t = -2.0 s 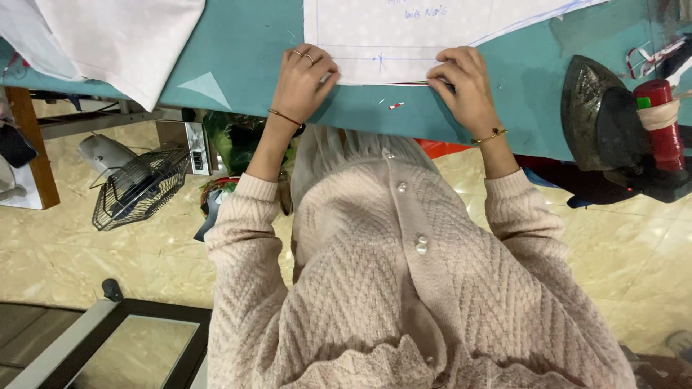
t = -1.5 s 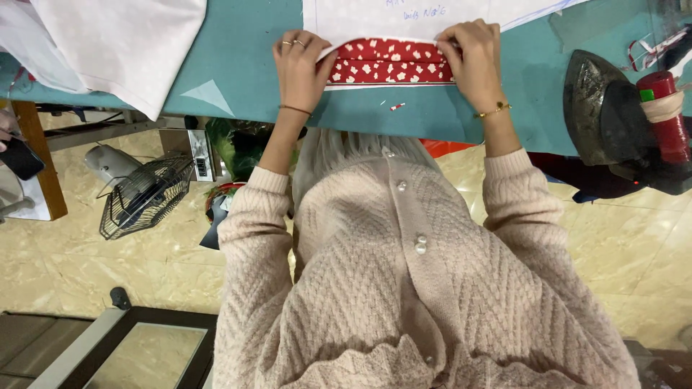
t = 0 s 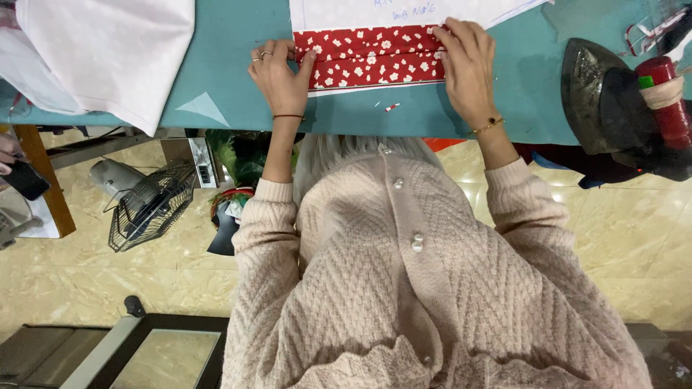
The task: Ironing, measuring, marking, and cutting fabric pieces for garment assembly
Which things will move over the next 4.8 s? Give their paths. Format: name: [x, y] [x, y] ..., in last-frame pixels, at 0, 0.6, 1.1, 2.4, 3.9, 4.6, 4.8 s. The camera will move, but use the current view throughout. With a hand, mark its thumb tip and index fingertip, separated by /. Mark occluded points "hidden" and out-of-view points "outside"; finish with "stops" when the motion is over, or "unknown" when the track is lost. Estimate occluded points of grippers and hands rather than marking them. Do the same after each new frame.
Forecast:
red floral fabric piece with white lining: [373, 58] [374, 58] [384, 58] [392, 58] [302, 66] [313, 55] [327, 59]
steam iron with red handle: [625, 106] [625, 106] [625, 106] [593, 108] [373, 72] [391, 72] [421, 73]
left hand: [312, 51]/[297, 52] [297, 55]/[291, 64] [338, 64]/[338, 39] [406, 100]/[397, 53] [290, 87]/[282, 48] [316, 111]/[302, 62] [328, 112]/[309, 61]
right hand: [446, 46]/[439, 27] [448, 60]/[437, 47] [447, 60]/[437, 51] [587, 104]/[614, 67] [343, 84]/[374, 54] [360, 80]/[388, 51] [395, 80]/[428, 55]

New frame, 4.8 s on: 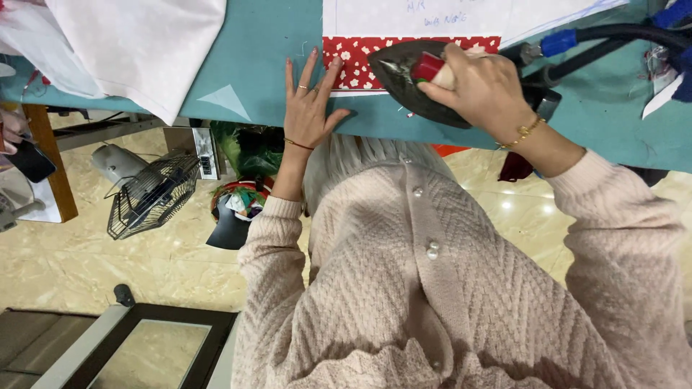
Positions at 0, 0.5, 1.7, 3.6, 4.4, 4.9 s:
red floral fabric piece with white lining: [357, 61] [408, 64] [394, 64] hidden [414, 31] [393, 98]
steam iron with red handle: [449, 81] [534, 102] [613, 123] stops
left hand: [353, 113]/[339, 62] [356, 113]/[342, 61] [351, 28]/[353, 28] [324, 41]/[321, 17] [340, 73]/[335, 70] [322, 25]/[322, 26]
right hand: [421, 86]/[456, 64] [520, 97]/[554, 87] [439, 50]/[445, 31] unknown

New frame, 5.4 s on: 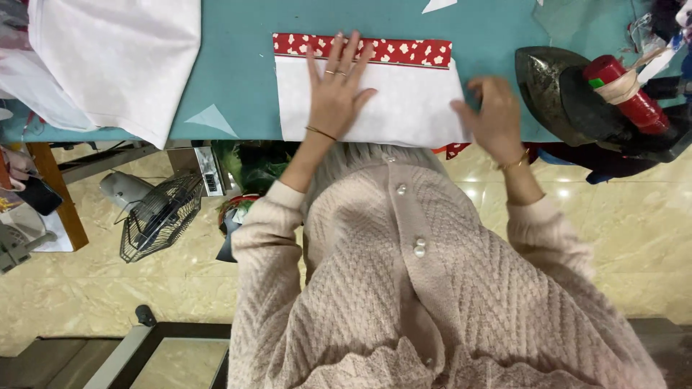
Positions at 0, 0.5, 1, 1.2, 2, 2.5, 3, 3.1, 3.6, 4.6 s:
steam iron with red handle: [595, 102] [595, 102] [595, 102] [595, 102] [578, 98] [536, 74] [446, 42] [426, 35] [404, 39] [361, 39]
left hand: [380, 87]/[368, 43] [392, 90]/[377, 51] [388, 91]/[376, 52] [385, 89]/[376, 52] [384, 90]/[372, 52] [387, 88]/[374, 50] [369, 86]/[357, 72] [368, 87]/[354, 69] [316, 87]/[296, 55] [288, 93]/[264, 64]
right hand: [453, 98]/[471, 89] [454, 81]/[475, 66] [396, 103]/[403, 61] [395, 100]/[403, 63] [572, 91]/[626, 46] [536, 72]/[553, 16] unknown

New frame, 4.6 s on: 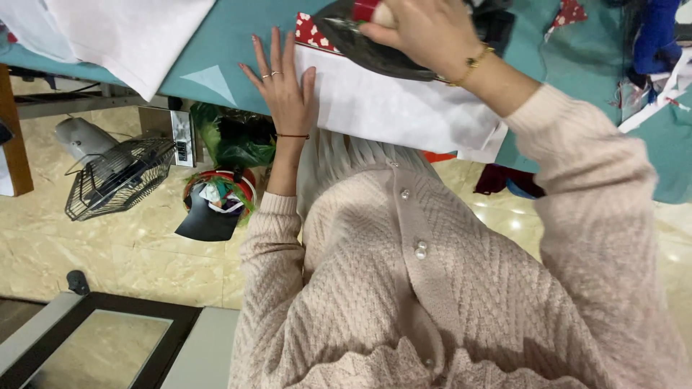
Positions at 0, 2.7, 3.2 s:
steam iron with red handle: [400, 32] [431, 8] [431, 8]
left hand: [313, 70]/[293, 33] [327, 42]/[328, 16] [325, 38]/[318, 39]
right hand: [376, 31]/[408, 12] [463, 14]/[457, 11] [437, 68]/[449, 46]

